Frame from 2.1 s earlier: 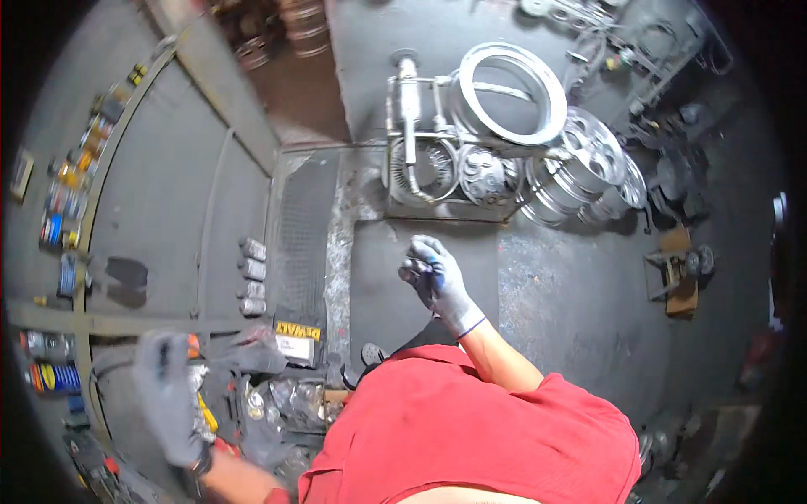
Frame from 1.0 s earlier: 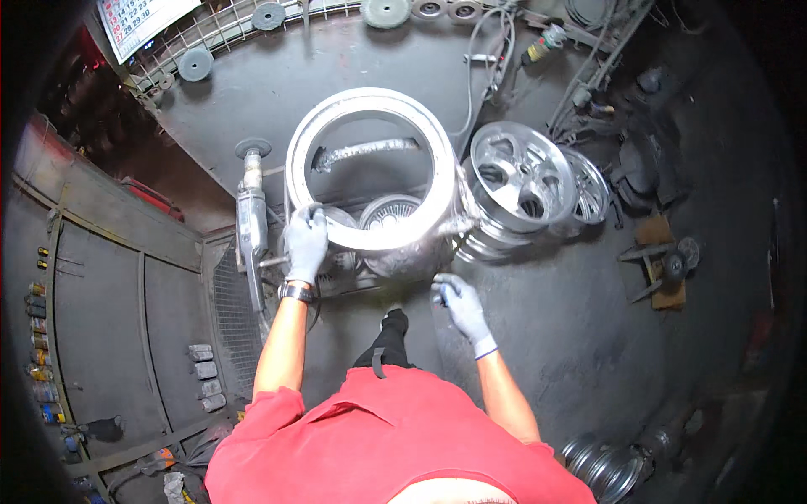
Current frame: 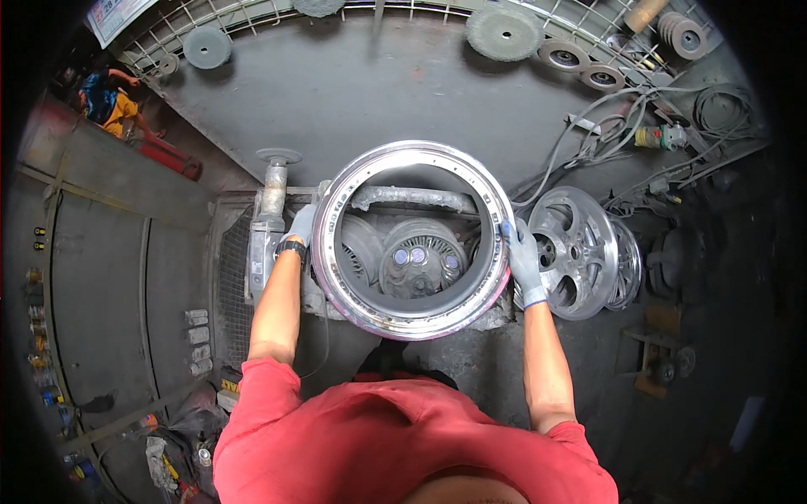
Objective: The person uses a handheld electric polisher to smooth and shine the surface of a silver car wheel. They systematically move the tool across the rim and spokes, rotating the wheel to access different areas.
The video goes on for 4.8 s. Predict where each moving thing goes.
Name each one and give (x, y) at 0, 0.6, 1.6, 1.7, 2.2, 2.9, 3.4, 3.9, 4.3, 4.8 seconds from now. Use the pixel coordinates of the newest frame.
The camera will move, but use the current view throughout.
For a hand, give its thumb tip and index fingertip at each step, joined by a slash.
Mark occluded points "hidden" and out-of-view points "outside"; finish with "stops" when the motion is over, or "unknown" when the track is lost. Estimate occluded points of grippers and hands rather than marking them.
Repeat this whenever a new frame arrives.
silver spokeless wheel rim: (411, 239) (416, 239) (416, 239) (416, 239) (416, 239) (417, 239) (418, 269) (444, 368) (412, 391) (476, 351)
long grey power cable: (327, 334) (379, 200) (479, 378) (479, 378) (437, 353) (410, 350) stops
left hand: (327, 210)/(329, 211) (361, 259)/(362, 246) (426, 384)/(425, 374) (416, 383)/(415, 372) (388, 351)/(384, 343) (338, 280)/(324, 269) (318, 295)/(320, 289) (383, 379)/(360, 363) (364, 415)/(362, 397) (430, 389)/(420, 342)
right hand: (507, 224)/(505, 221) (484, 214)/(455, 197) (538, 344)/(541, 332) (543, 352)/(545, 338) (509, 321)/(513, 313) (476, 175)/(483, 167) (495, 308)/(501, 288) (454, 429)/(459, 427) (519, 360)/(513, 344) (541, 371)/(533, 365)

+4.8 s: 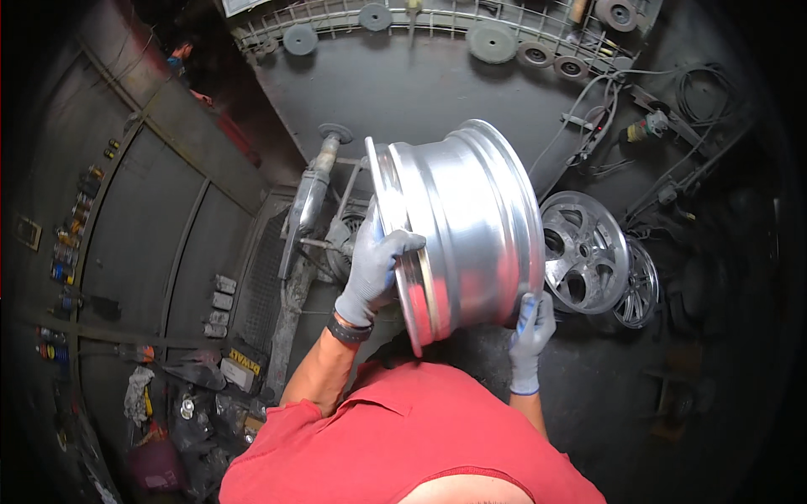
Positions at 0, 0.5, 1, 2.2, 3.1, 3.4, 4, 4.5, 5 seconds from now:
silver spokeless wheel rim: (456, 233) (469, 228) (432, 201) (445, 192) (447, 185) (438, 189) stops
green and white handheld electric polisher: (644, 127) (644, 127) (644, 127) (644, 127) (653, 123) (674, 129) (675, 292) (622, 334) (584, 372)
left hand: (411, 245)/(407, 202) (477, 228)/(460, 184) (454, 155)/(423, 141) (474, 137)/(465, 140) (524, 226)/(521, 216) (523, 224)/(524, 198) (443, 289)/(446, 263) (446, 285)/(437, 263) (502, 349)/(509, 312)
right hand: (530, 296)/(522, 292) (567, 257)/(567, 246) (513, 195)/(515, 180) (605, 168)/(602, 167) (648, 125)/(656, 122) (676, 136)/(679, 125) (710, 316)/(700, 271) (665, 359)/(658, 312) (613, 390)/(609, 351)

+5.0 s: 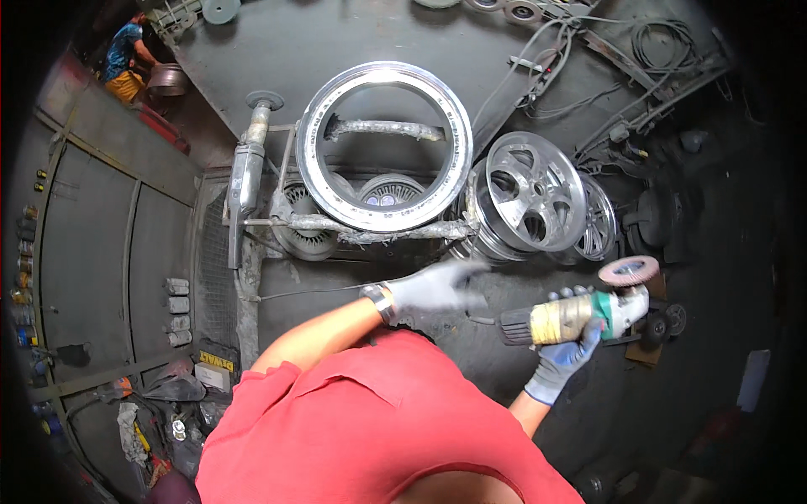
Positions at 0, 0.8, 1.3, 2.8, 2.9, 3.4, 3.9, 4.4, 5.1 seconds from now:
green and white handheld electric polisher: (577, 316) (622, 443) (647, 445) (504, 192) (495, 178) (410, 115) (354, 87) (340, 101) (334, 103)
long grey power cable: (334, 290) (334, 290) (381, 284) hidden hidden hidden hidden hidden hidden
left hand: (480, 300)/(478, 260) (453, 355)/(457, 348) (362, 295)/(353, 289) (474, 281)/(487, 248) (460, 269)/(474, 247) (428, 160)/(444, 155) (381, 121)/(393, 119) (364, 136)/(373, 133) (359, 139)/(369, 139)
right hand: (601, 327)/(590, 288) (637, 464)/(649, 425) (657, 470)/(674, 427) (489, 224)/(500, 210) (480, 214)/(497, 203) (404, 169)/(456, 144) (363, 133)/(398, 102) (352, 145)/(375, 106) (348, 143)/(370, 105)

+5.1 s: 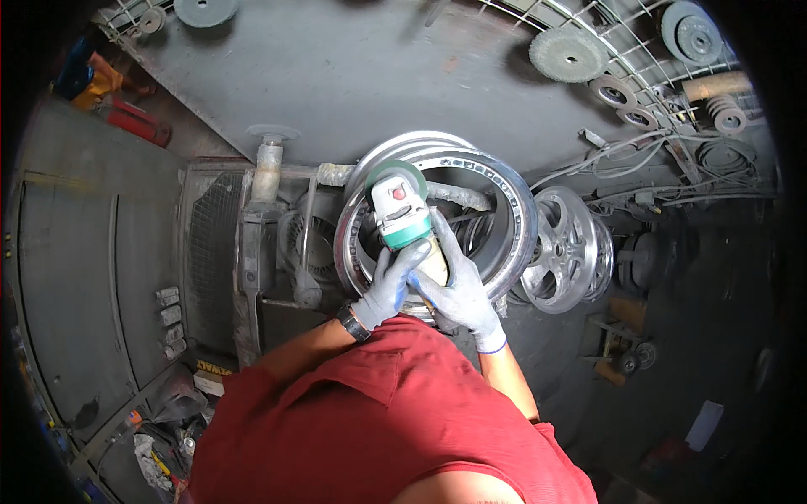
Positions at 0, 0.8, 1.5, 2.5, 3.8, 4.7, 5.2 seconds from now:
green and white handheld electric polisher: (410, 232) (452, 222) (453, 216) (485, 217) (533, 225) (419, 202) (550, 251)
left hand: (420, 248)/(424, 233) (457, 230)/(463, 215) (458, 226)/(465, 217) (488, 222)/(497, 206) (551, 178)/(556, 196) (400, 152)/(416, 146) (580, 224)/(574, 244)
right hand: (416, 274)/(442, 212) (442, 258)/(479, 206) (447, 255)/(484, 203) (477, 243)/(512, 206) (559, 215)/(544, 195) (427, 212)/(442, 168) (580, 250)/(549, 233)

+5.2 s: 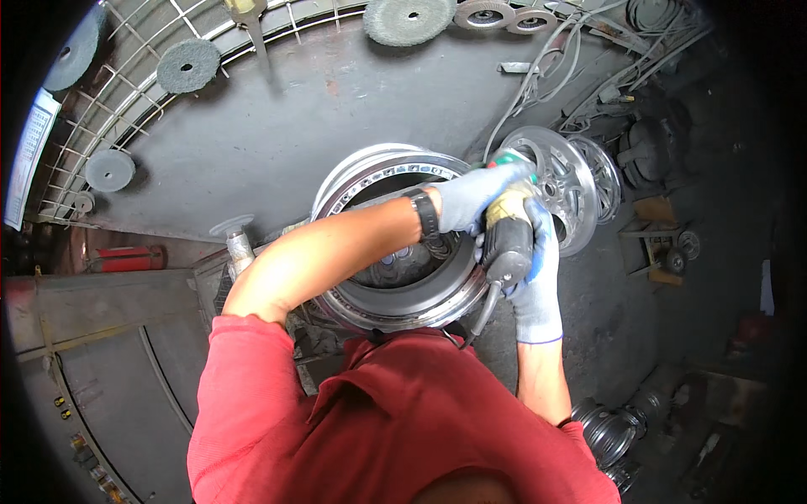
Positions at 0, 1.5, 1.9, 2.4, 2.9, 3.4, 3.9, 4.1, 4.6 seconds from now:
green and white handheld electric polisher: (508, 214) (411, 225) (397, 232) (366, 244) (475, 206) (383, 225) (462, 225) (484, 235) (386, 227)
left hand: (529, 170)/(535, 192) (399, 196)/(423, 195) (372, 202)/(401, 195) (336, 209)/(362, 193) (469, 147)/(491, 162) (370, 217)/(383, 204) (466, 209)/(472, 208) (496, 219)/(493, 223) (380, 234)/(394, 228)
right hand: (534, 200)/(497, 197) (418, 254)/(433, 197) (403, 259)/(413, 197) (381, 265)/(386, 201) (489, 205)/(484, 171) (396, 263)/(410, 197) (460, 242)/(476, 207) (479, 241)/(485, 216) (399, 270)/(414, 210)

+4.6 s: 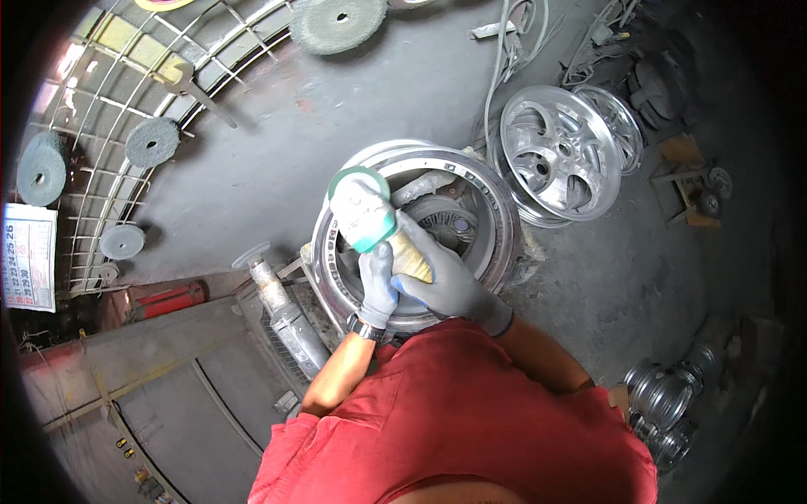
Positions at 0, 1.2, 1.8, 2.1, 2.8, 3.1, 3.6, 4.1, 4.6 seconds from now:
green and white handheld electric polisher: (385, 234) (553, 262) (370, 274) (368, 262) (438, 228) (325, 299) (436, 196) (500, 207) (370, 255)
left hand: (380, 243)/(397, 231) (334, 215)/(318, 224) (355, 302)/(354, 281) (373, 265)/(392, 247) (434, 204)/(454, 197) (286, 281)/(311, 255) (406, 133)/(445, 144) (510, 156)/(524, 178) (334, 230)/(369, 215)
right hand: (403, 277)/(407, 213) (543, 287)/(548, 252) (389, 316)/(383, 243) (387, 303)/(383, 234) (439, 268)/(438, 215) (335, 323)/(326, 258) (438, 180)/(426, 170) (519, 201)/(483, 201) (383, 288)/(380, 212)

